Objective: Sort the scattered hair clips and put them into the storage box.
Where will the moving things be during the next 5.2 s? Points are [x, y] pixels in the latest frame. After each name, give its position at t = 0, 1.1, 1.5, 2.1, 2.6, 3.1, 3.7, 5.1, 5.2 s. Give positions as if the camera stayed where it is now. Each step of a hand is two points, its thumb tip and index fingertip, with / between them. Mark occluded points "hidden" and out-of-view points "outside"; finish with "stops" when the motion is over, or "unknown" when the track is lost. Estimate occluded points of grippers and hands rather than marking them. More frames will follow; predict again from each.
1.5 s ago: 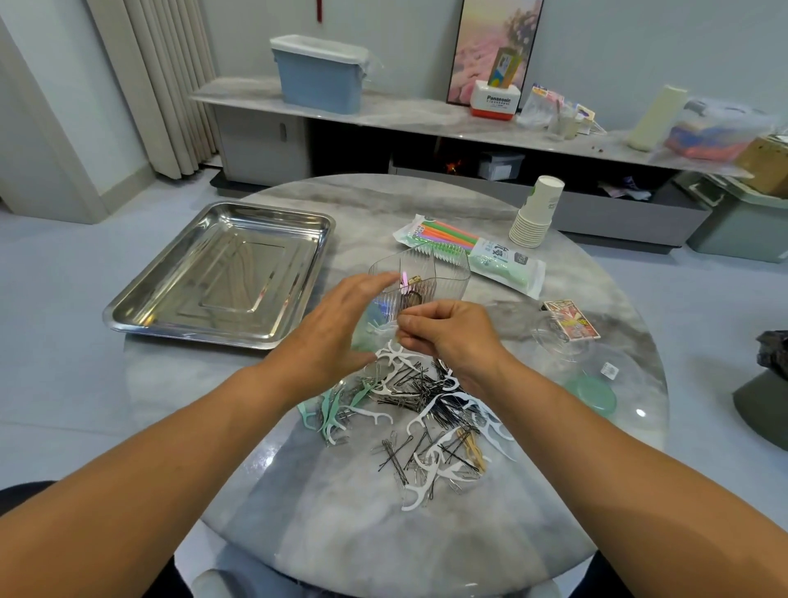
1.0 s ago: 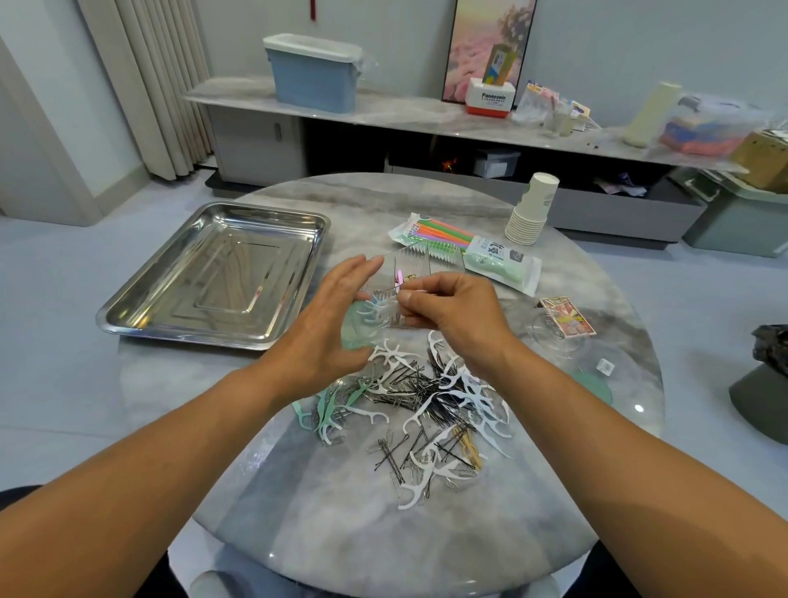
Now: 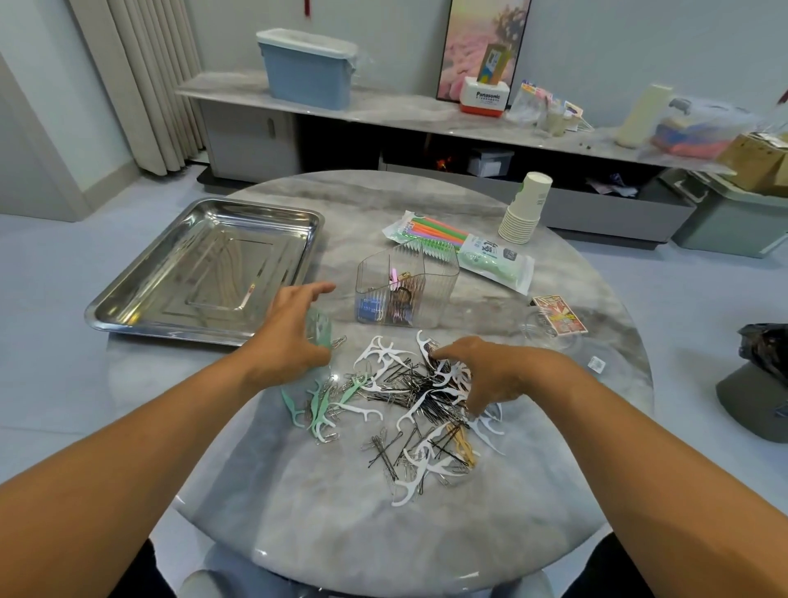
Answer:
bunch of white floss picks: hidden [458, 349] [433, 331] [432, 328] [416, 346] [416, 342] [412, 340] [400, 333] [397, 332]
left hand: [327, 354]/[334, 284] [400, 355]/[402, 320] [415, 341]/[409, 321] [389, 333]/[399, 336] [409, 346]/[430, 342] [404, 338]/[423, 345] [405, 343]/[414, 349] [402, 339]/[407, 338] [399, 338]/[403, 335]
right hand: [475, 418]/[432, 352] [448, 363]/[455, 354] [427, 333]/[431, 345] [433, 318]/[421, 333] [407, 337]/[406, 354] [402, 348]/[399, 369] [403, 351]/[410, 375] [412, 312]/[390, 316] [417, 309]/[398, 311]

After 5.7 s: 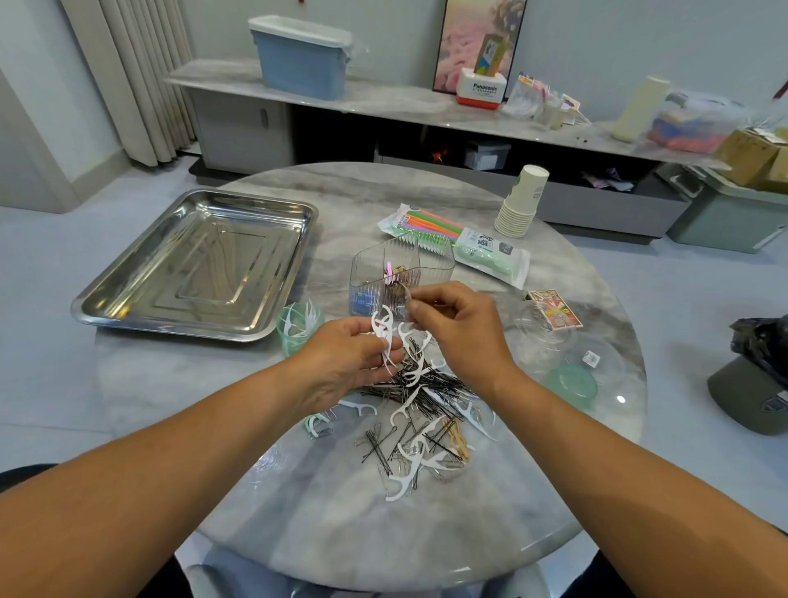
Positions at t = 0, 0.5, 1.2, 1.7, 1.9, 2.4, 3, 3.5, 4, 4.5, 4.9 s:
small translucent green cup: [299, 330] [299, 330] [299, 330] [299, 330] [299, 330] [300, 337] [344, 315] [354, 342] [323, 317] [324, 313] [325, 309]
bunch of white floss picks: [385, 330] [386, 324] [388, 308] [371, 296] [359, 300] [395, 283] [388, 273] [365, 321] [327, 306] [325, 311] [323, 315]
left hand: [387, 346]/[393, 332] [390, 336]/[402, 327] [389, 319]/[394, 304] [366, 301]/[381, 306] [363, 308]/[379, 309] [329, 336]/[301, 261] [364, 322]/[347, 283] [373, 364]/[386, 314] [339, 338]/[321, 279] [349, 325]/[347, 256] [365, 356]/[382, 321]
right hand: [411, 304]/[408, 295] [401, 334]/[391, 324] [389, 317]/[393, 316] [368, 305]/[378, 303] [360, 307]/[364, 306] [402, 294]/[403, 293] [401, 283]/[404, 278] [360, 326]/[357, 326] [452, 341]/[431, 330] [436, 354]/[404, 347] [433, 380]/[434, 367]

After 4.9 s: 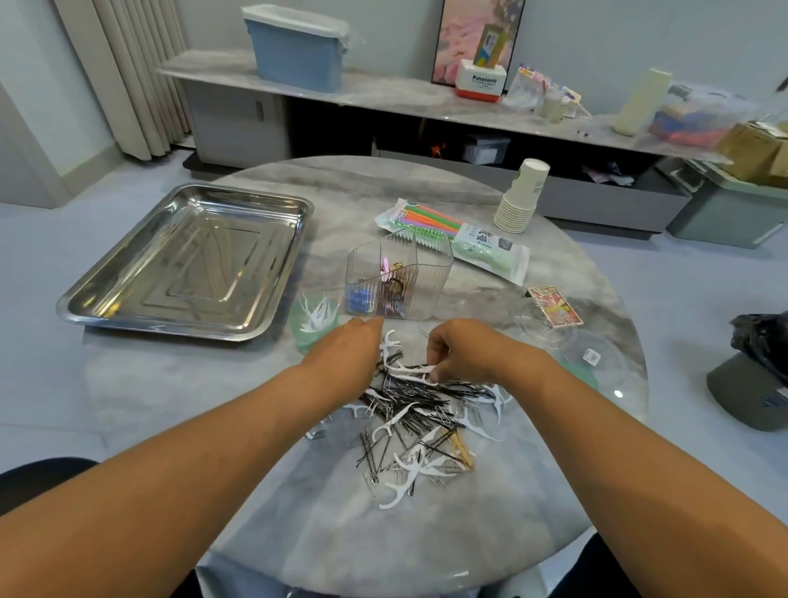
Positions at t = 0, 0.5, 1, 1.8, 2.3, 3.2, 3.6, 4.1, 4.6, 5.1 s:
bunch of white floss picks: hidden [407, 352] [399, 325] [385, 327] [403, 334] [375, 305] [352, 335] [351, 338] [365, 330] [346, 320]
left hand: [362, 355]/[379, 319] [394, 359]/[391, 358] [406, 319]/[410, 321] [406, 313]/[421, 317] [422, 349]/[436, 337] [371, 269]/[396, 294] [368, 320]/[375, 321] [377, 317]/[380, 317] [349, 266]/[404, 320] [361, 275]/[370, 308]
right hand: [431, 380]/[432, 367] [442, 348]/[439, 341] [450, 300]/[444, 291] [411, 328]/[398, 315] [411, 303]/[414, 299] [419, 293]/[415, 292] [411, 363]/[403, 350] [420, 348]/[411, 341] [380, 322]/[376, 314] [412, 324]/[396, 317]

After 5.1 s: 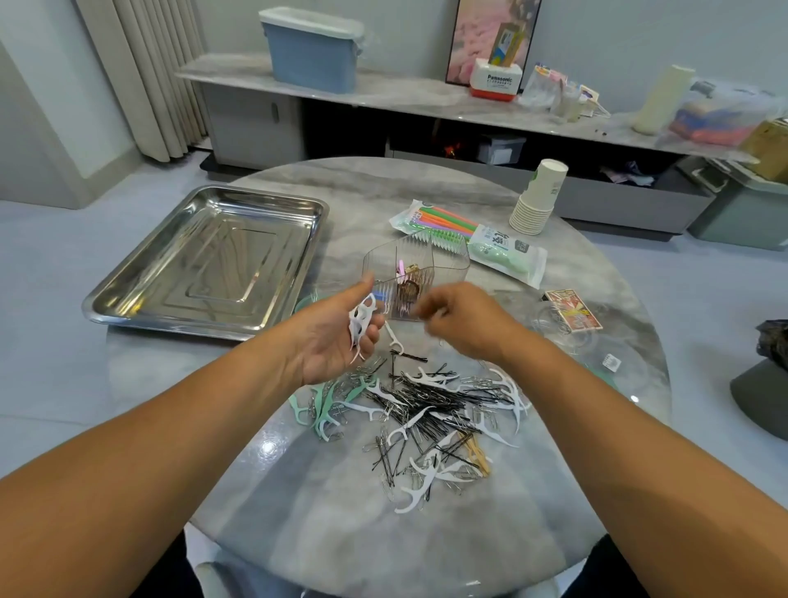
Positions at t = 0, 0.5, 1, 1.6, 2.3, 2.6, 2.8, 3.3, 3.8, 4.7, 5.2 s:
small translucent green cup: [307, 306] [307, 306] [307, 306] [307, 306] [307, 306] [307, 306] [307, 306] [307, 306] [307, 306] [330, 320] [364, 318]
bunch of white floss picks: [361, 322] [371, 342] [376, 346] [381, 342] [368, 324] [366, 312] [371, 305] [361, 284] [362, 282] [400, 290] [399, 325]
left hand: [377, 278]/[385, 310] [382, 302]/[395, 335] [385, 304]/[401, 341] [364, 280]/[424, 329] [363, 271]/[399, 302] [369, 273]/[384, 296] [376, 264]/[395, 293] [363, 270]/[401, 293] [367, 276]/[399, 279] [350, 342]/[318, 282] [363, 347]/[381, 288]
right hand: [427, 327]/[411, 320] [432, 388]/[439, 379] [437, 348]/[446, 342] [402, 346]/[387, 334] [386, 304]/[409, 317] [370, 330]/[369, 335] [375, 325]/[376, 328] [370, 304]/[369, 296] [371, 302]/[369, 292] [407, 305]/[412, 294] [416, 338]/[410, 328]

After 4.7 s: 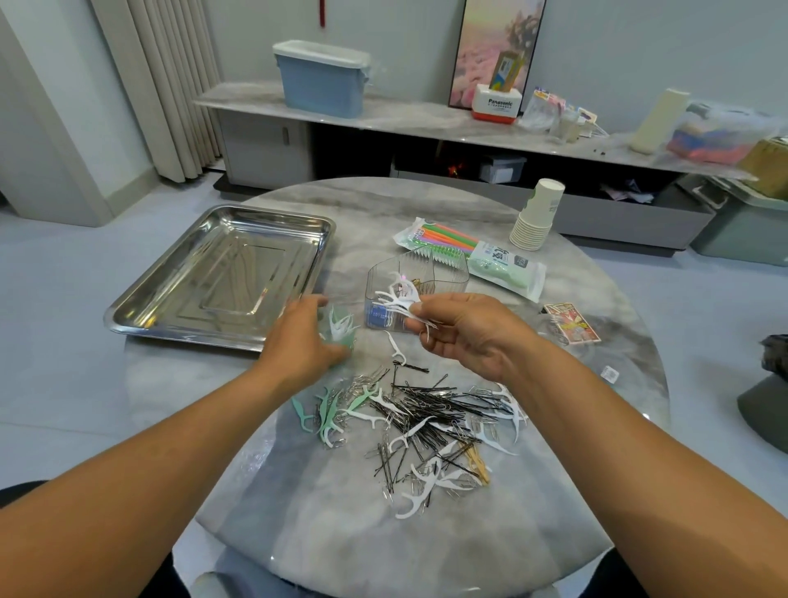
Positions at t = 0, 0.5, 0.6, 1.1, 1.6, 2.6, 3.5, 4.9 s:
small translucent green cup: [336, 330] [367, 328] [371, 333] [383, 339] [379, 328] [335, 337] stops
bunch of white floss picks: [401, 302] [400, 335] [402, 334] [396, 332] [393, 324] hidden [341, 329] [341, 329]
bunch of white and green floss picks: hidden hidden hidden hidden hidden hidden [368, 398] [409, 375]
left hand: [355, 352]/[325, 295] [367, 357]/[384, 301] [377, 364]/[394, 306] [405, 365]/[402, 308] [407, 352]/[390, 296] [406, 358]/[421, 328] [355, 413]/[355, 397] [420, 366]/[427, 378]
right hand: [409, 316]/[413, 306] [417, 347]/[411, 338] [414, 345]/[409, 338] [413, 326]/[417, 319] [421, 273]/[414, 280] [476, 429]/[465, 384] [473, 379]/[474, 371] [417, 349]/[423, 347]

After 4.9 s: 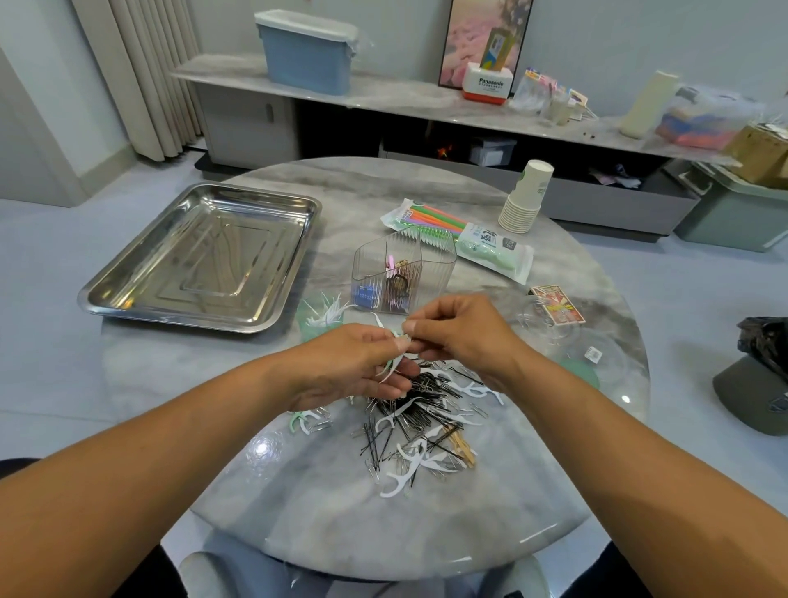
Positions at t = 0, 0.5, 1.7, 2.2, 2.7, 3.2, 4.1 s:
bunch of white and green floss picks: [395, 355] [384, 335] [424, 353] [406, 327] [395, 319] [403, 315] [407, 295]
left hand: [407, 346]/[414, 358] [389, 356]/[399, 352] [427, 352]/[420, 349] [419, 337]/[417, 346] [406, 333]/[407, 342] [410, 319]/[421, 325] [414, 332]/[432, 312]
right hand: [404, 329]/[409, 327] [484, 405]/[480, 384] [459, 375]/[455, 362] [468, 328]/[467, 323] [481, 327]/[468, 325] [457, 293]/[451, 290] [440, 309]/[410, 289]

